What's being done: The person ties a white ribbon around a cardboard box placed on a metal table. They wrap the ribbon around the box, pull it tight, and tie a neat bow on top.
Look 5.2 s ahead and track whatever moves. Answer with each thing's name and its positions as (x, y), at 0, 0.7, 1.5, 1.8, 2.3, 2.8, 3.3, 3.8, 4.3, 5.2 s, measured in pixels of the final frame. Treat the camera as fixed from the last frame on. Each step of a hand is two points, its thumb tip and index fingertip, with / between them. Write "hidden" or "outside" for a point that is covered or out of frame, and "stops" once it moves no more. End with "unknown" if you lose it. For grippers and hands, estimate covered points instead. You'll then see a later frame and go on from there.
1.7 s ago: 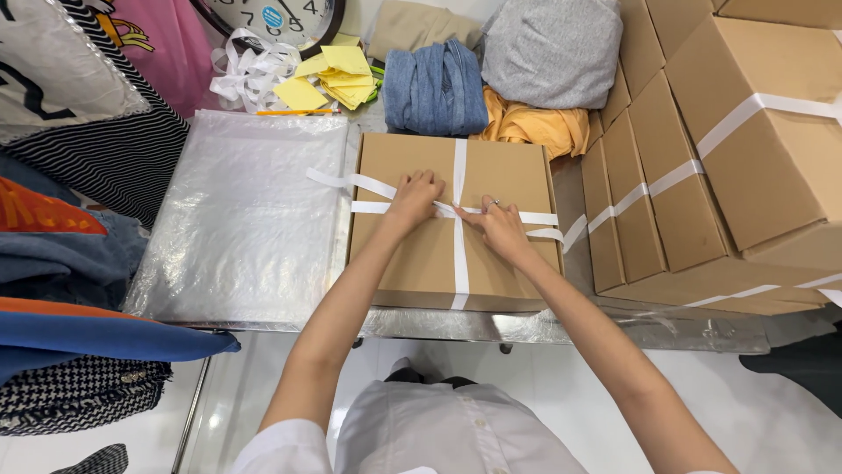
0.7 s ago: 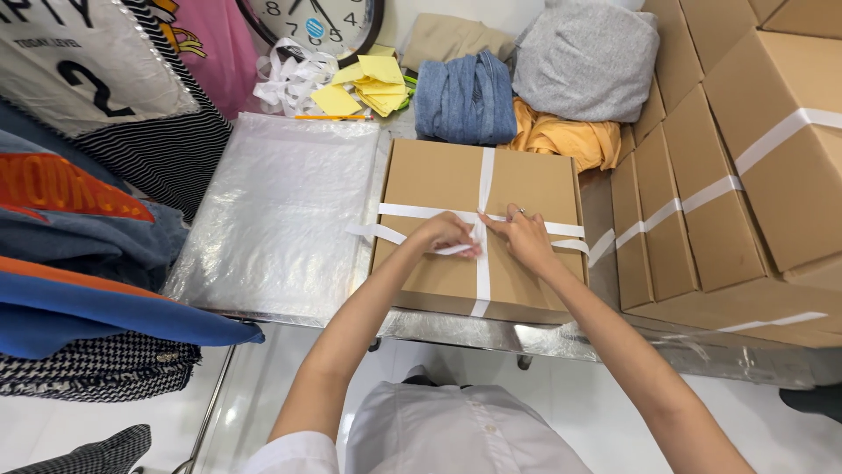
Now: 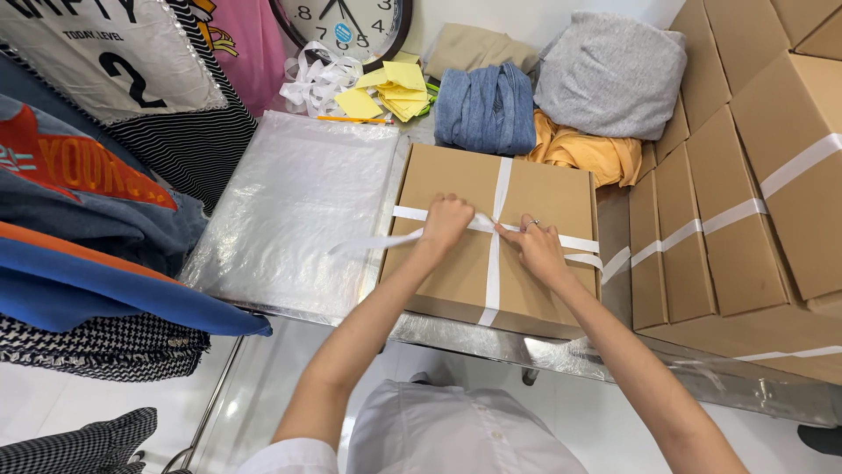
left hand: (461, 216)/(467, 218) (492, 256)/(489, 260) (480, 195)/(484, 196) (494, 202)/(494, 196) (499, 203)/(499, 195) (502, 207)/(501, 193) (495, 221)/(512, 207) (494, 211)/(508, 197) (494, 213)/(506, 198) (490, 213)/(499, 192)
right hand: (523, 243)/(495, 230) (528, 240)/(497, 224) (528, 240)/(497, 224) (525, 238)/(499, 227) (523, 236)/(499, 226) (521, 239)/(500, 230) (524, 235)/(521, 224) (530, 228)/(532, 241) (527, 210)/(521, 214) (512, 198)/(508, 188)

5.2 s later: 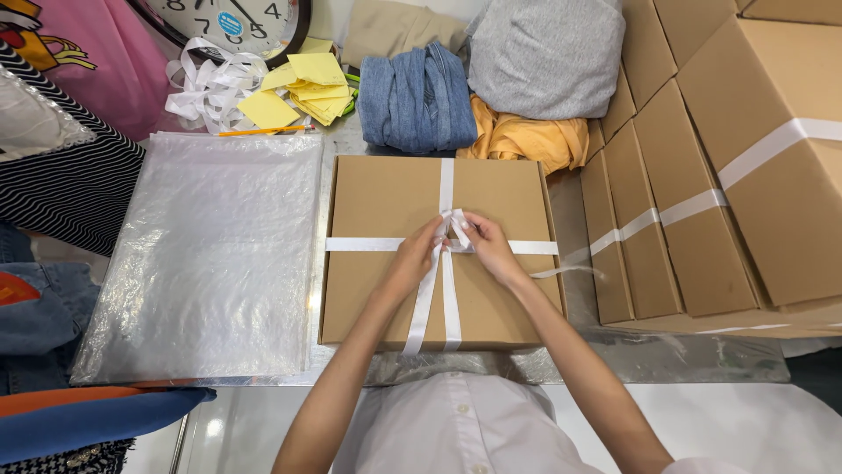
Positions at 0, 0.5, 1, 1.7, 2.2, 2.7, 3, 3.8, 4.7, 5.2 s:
left hand: (437, 242)/(444, 218) (435, 243)/(443, 222) (436, 239)/(442, 220) (436, 238)/(444, 219) (435, 240)/(441, 221) (436, 238)/(441, 218) (436, 239)/(440, 218) (440, 242)/(447, 229) (439, 245)/(428, 225) (435, 248)/(442, 238)
right hand: (458, 222)/(453, 209) (456, 218)/(459, 204) (504, 201)/(505, 223) (466, 264)/(476, 248) (478, 260)/(480, 265) (480, 207)/(471, 204) (473, 213)/(467, 204) (444, 226)/(445, 216) (441, 229)/(438, 227) (458, 242)/(457, 245)

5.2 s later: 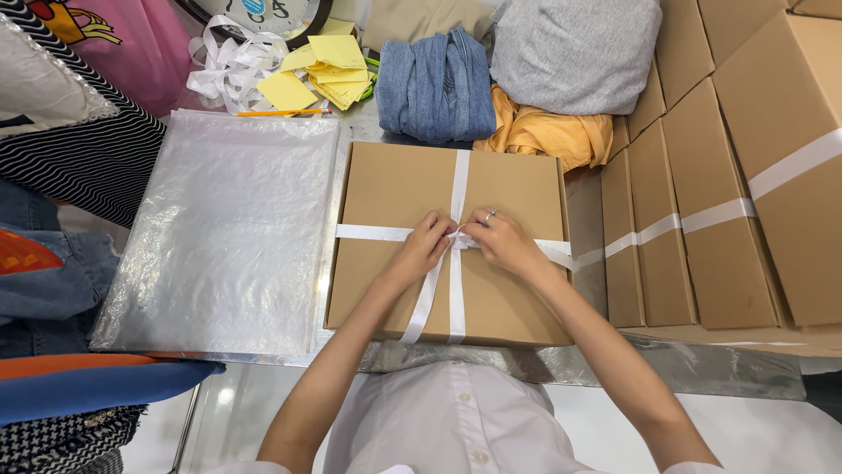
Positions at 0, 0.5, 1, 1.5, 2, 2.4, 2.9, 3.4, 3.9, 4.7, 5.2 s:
right hand: (472, 234)/(471, 238) (477, 231)/(469, 229) (477, 233)/(488, 205) (466, 236)/(481, 211) (473, 231)/(476, 220) (475, 232)/(482, 227) (480, 228)/(481, 224) (476, 225)/(479, 217) (461, 223)/(467, 210) (460, 223)/(460, 217) (455, 220)/(450, 224)

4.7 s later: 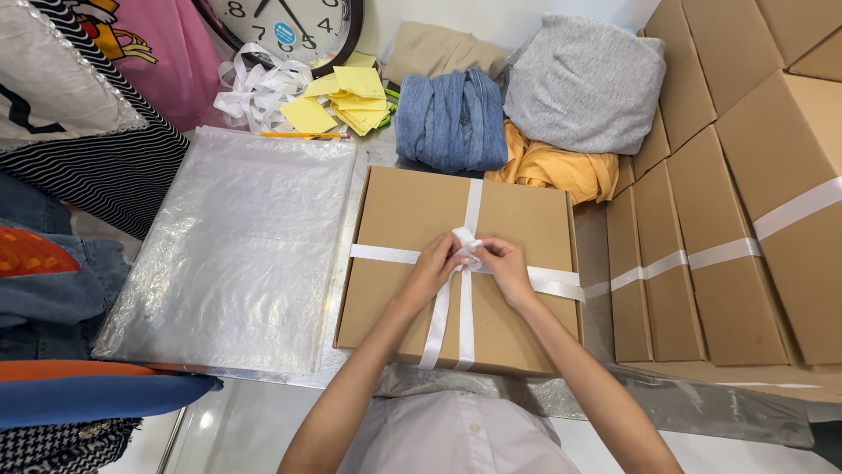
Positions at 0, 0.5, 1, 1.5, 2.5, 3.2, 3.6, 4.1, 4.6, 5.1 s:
left hand: (465, 258)/(458, 251) (458, 260)/(456, 264) (459, 263)/(459, 267) (459, 261)/(463, 259) (452, 259)/(462, 258) (430, 271)/(425, 271) (422, 270)/(422, 268) (417, 262)/(418, 263) (432, 249)/(431, 238) (438, 244)/(439, 240)
right hand: (469, 248)/(469, 243) (465, 245)/(461, 248) (479, 239)/(472, 251) (474, 249)/(469, 254) (478, 251)/(473, 252) (499, 254)/(500, 259) (494, 253)/(498, 255) (508, 253)/(509, 256) (505, 267)/(509, 238) (527, 261)/(535, 265)

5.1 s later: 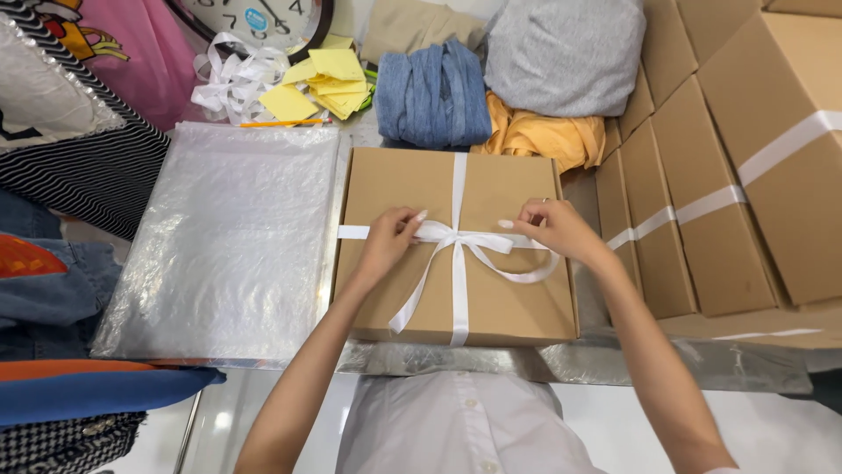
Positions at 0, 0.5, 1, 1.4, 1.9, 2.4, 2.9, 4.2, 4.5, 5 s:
left hand: (423, 220)/(425, 217) (418, 240)/(415, 235) (416, 236)/(408, 232) (415, 229)/(409, 229) (430, 255)/(424, 242) (416, 244)/(406, 239) (408, 228)/(400, 224) (425, 226)/(416, 229) (426, 224)/(422, 232) (409, 223)/(411, 222)
right hand: (512, 230)/(521, 234) (510, 236)/(507, 216) (509, 237)/(511, 233) (501, 234)/(505, 228) (456, 246)/(455, 236) (461, 243)/(464, 238) (452, 242)/(457, 237) stops

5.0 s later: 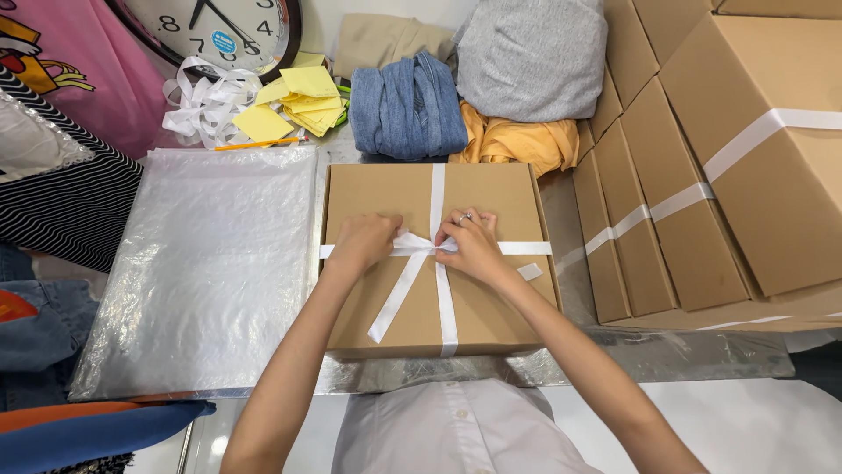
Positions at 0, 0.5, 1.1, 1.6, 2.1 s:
right hand: (438, 255)/(443, 247) (438, 255)/(442, 247) (475, 273)/(472, 238) (486, 245)/(481, 218) (491, 236)/(490, 237)

